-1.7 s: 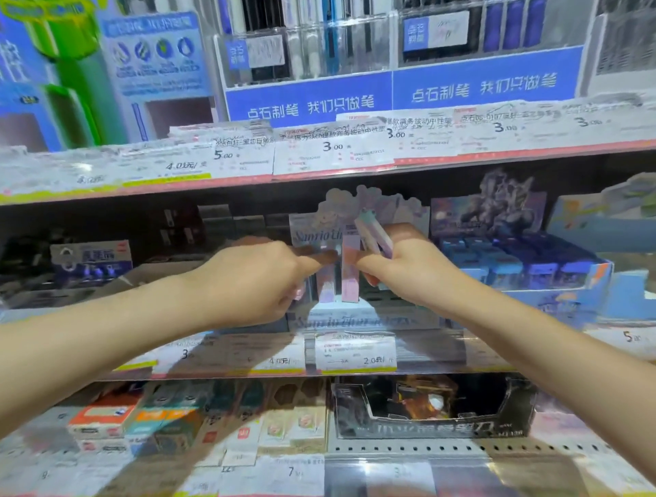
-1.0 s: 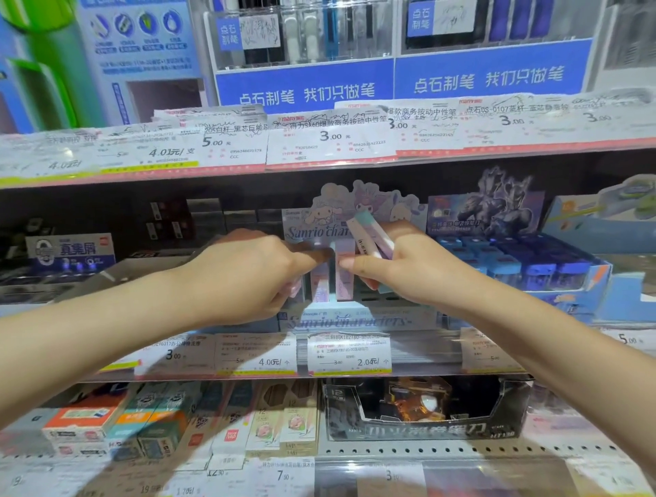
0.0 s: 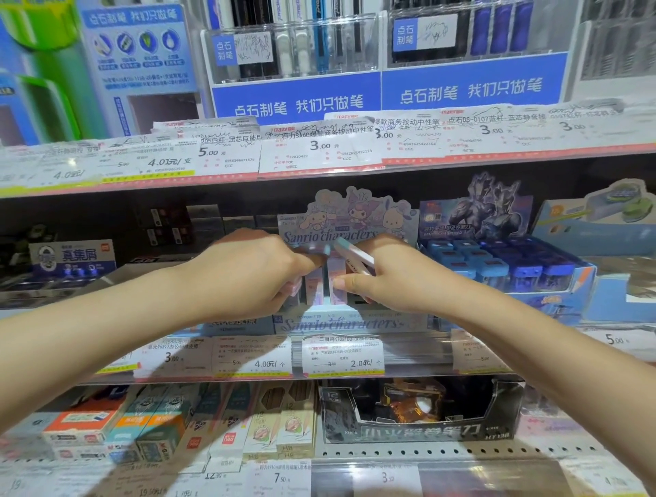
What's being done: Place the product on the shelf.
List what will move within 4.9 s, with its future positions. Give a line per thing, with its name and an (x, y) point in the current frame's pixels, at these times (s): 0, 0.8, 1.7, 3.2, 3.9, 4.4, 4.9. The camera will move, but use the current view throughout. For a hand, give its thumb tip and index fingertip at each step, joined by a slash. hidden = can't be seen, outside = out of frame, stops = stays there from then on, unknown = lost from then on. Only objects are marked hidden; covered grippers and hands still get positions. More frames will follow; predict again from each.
purple and teal stick eraser: (356, 252) (355, 260) (376, 236) (365, 203) (356, 231) (369, 229) (374, 265)
purple and teal stick eraser: hidden hidden hidden hidden hidden (433, 291) (414, 257)
pink and lilac stick eraser: (294, 287) (289, 285) (292, 230) (298, 292) (298, 290) (292, 224) (303, 222)
left hand: (284, 269)/(316, 266) (278, 272)/(336, 253) (342, 240)/(341, 253) (294, 281)/(357, 247) (292, 282)/(360, 249) (348, 224)/(337, 245) (354, 232)/(345, 244)
right hand: (331, 278)/(368, 284) (331, 288)/(368, 289) (333, 282)/(355, 298) (355, 241)/(354, 230) (352, 244)/(360, 254) (341, 252)/(344, 281) (344, 266)/(381, 294)

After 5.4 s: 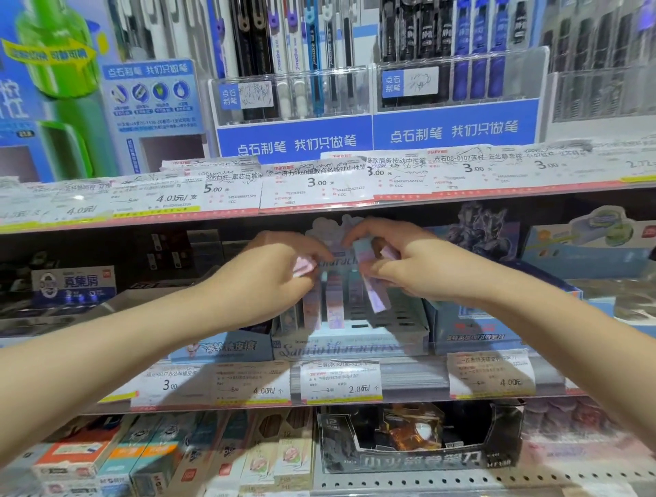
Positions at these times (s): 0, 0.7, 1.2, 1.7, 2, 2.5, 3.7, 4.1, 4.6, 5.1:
purple and teal stick eraser: (371, 275) (353, 289) (356, 292) (355, 296) (355, 296) (355, 296) hidden hidden hidden hidden
purple and teal stick eraser: (390, 253) hidden hidden (417, 286) (374, 275) (346, 284) (357, 292) (357, 296) hidden hidden
pink and lilac stick eraser: (301, 266) (287, 309) (286, 308) (293, 314) (306, 284) (293, 265) (288, 304) (288, 301) (293, 277) (288, 317)
left hand: (319, 268)/(322, 281) (285, 299)/(345, 267) (286, 299)/(345, 268) (292, 302)/(347, 269) (334, 285)/(335, 295) (336, 286)/(328, 312) (288, 295)/(346, 264) (288, 293)/(343, 267) (313, 310)/(293, 305) (363, 304)/(347, 326)
right hand: (357, 261)/(338, 244) (344, 269)/(337, 267) (353, 267)/(340, 265) (355, 252)/(338, 247) (357, 254)/(334, 243) (358, 270)/(343, 251) (359, 281)/(346, 272) (375, 270)/(346, 274) (318, 280)/(316, 269) (325, 282)/(320, 280)

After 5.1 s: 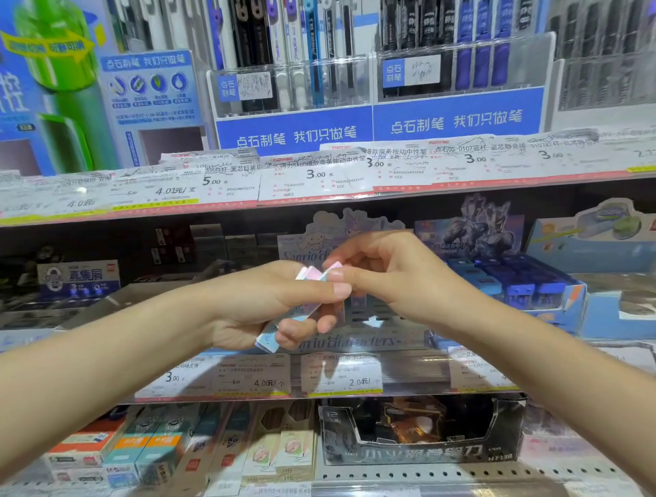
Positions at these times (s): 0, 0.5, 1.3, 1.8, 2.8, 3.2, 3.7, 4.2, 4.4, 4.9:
blue and pink stick eraser: (320, 288) (341, 266) (360, 282) (359, 294) (360, 297) (360, 298) hidden hidden hidden hidden
blue and pink stick eraser: hidden hidden hidden hidden (315, 312) (340, 281) (363, 275) (361, 289) (359, 297) (359, 300)
pink and lilac stick eraser: (287, 309) (294, 265) hidden hidden (297, 325) (292, 326) hidden hidden hidden hidden
left hand: (362, 296)/(346, 318) (339, 272)/(329, 299) (283, 290)/(344, 267) (281, 289)/(351, 273) (321, 314)/(347, 309) (343, 314)/(353, 319) (296, 278)/(331, 273) (285, 292)/(351, 270) (287, 292)/(358, 272) (287, 288)/(348, 269)
right hand: (325, 275)/(320, 273) (342, 255)/(345, 227) (356, 278)/(353, 255) (374, 275)/(345, 279) (327, 284)/(326, 275) (346, 255)/(345, 244) (354, 269)/(350, 238) (352, 287)/(349, 261) (354, 281)/(343, 271) (393, 271)/(341, 273)

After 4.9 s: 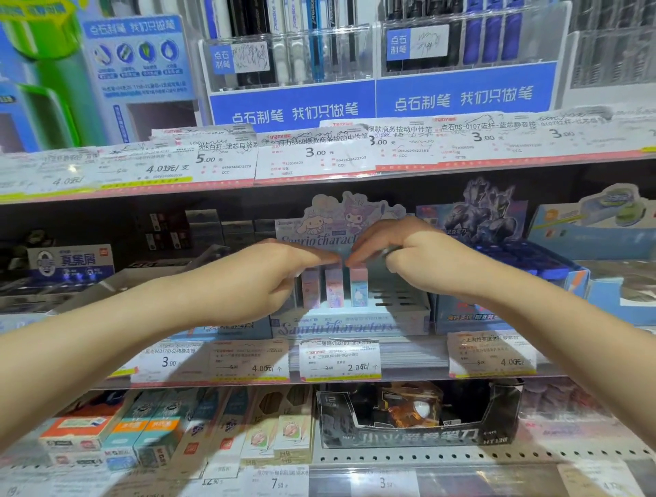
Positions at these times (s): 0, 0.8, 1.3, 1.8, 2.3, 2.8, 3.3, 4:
pink and lilac stick eraser: hidden (318, 289) (355, 271) (364, 268) (382, 268) (385, 277) (383, 287) (390, 285)
left hand: (286, 273)/(348, 254) (323, 289)/(340, 290) (333, 255)/(339, 260) (357, 249)/(354, 232) (311, 315)/(365, 270) (307, 313)/(364, 271) (307, 310)/(371, 271) (338, 289)/(338, 285)
right hand: (394, 257)/(340, 258) (333, 265)/(333, 256) (375, 288)/(378, 288) (357, 260)/(340, 212) (378, 262)/(376, 239) (379, 273)/(380, 253) (378, 281)/(379, 275) (460, 272)/(447, 264)

